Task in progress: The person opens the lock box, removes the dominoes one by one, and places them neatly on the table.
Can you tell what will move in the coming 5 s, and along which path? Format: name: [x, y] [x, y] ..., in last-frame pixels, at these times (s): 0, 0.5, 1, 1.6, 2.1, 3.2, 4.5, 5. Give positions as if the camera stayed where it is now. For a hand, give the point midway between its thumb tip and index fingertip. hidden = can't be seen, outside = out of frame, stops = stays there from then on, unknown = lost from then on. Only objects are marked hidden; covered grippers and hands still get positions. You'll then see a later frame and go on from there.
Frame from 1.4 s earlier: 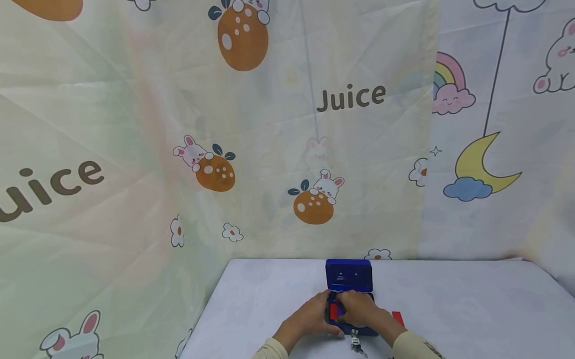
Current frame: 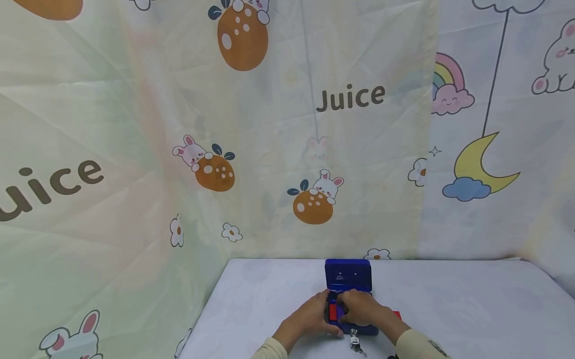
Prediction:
purple domino: [341, 311] [344, 309] [349, 308] [352, 307] [357, 304] [368, 303] [385, 305] [392, 308]
right hand: [342, 318] [346, 316] [350, 314] [354, 312] [359, 310] [369, 309] [387, 313] [393, 316]

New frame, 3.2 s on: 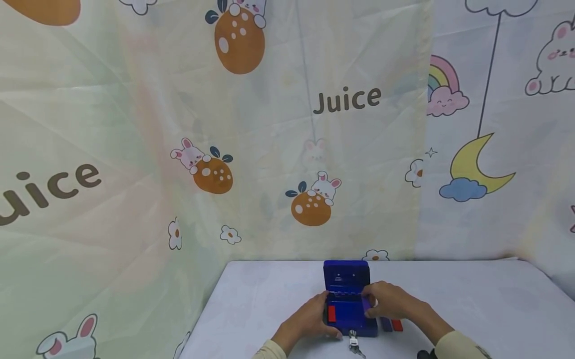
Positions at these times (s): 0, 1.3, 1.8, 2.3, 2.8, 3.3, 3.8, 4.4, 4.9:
purple domino: [367, 304] [383, 306] [391, 309] [396, 311] [401, 313] [403, 314] [405, 317] stops
right hand: [368, 310] [385, 314] [392, 317] [398, 319] [402, 322] [404, 323] [406, 326] [406, 323] [392, 312]

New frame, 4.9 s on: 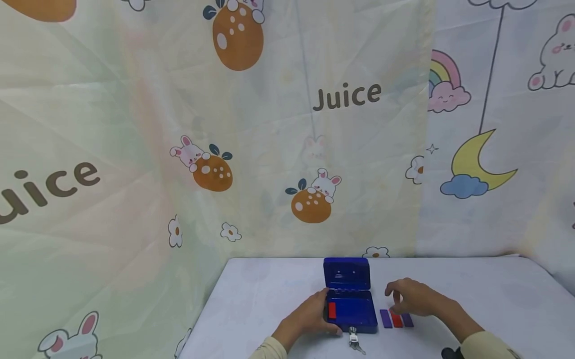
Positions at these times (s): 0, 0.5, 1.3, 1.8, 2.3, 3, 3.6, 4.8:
red domino: [332, 310] [332, 310] [332, 310] [332, 310] [332, 310] [332, 309] [336, 309] [347, 305]
right hand: [392, 308] [364, 307] [341, 311] [337, 314] [335, 315] [334, 315] [337, 315] [349, 311]

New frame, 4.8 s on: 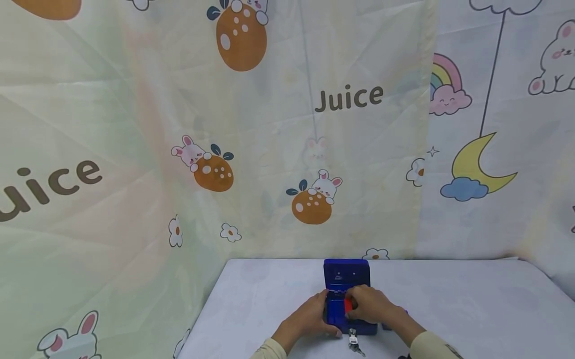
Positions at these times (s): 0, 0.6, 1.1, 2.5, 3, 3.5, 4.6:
red domino: [348, 306] [356, 304] [363, 302] [385, 303] [398, 305] [409, 309] [418, 317]
right hand: [350, 312] [358, 311] [364, 309] [387, 311] [399, 313] [411, 317] [419, 325]

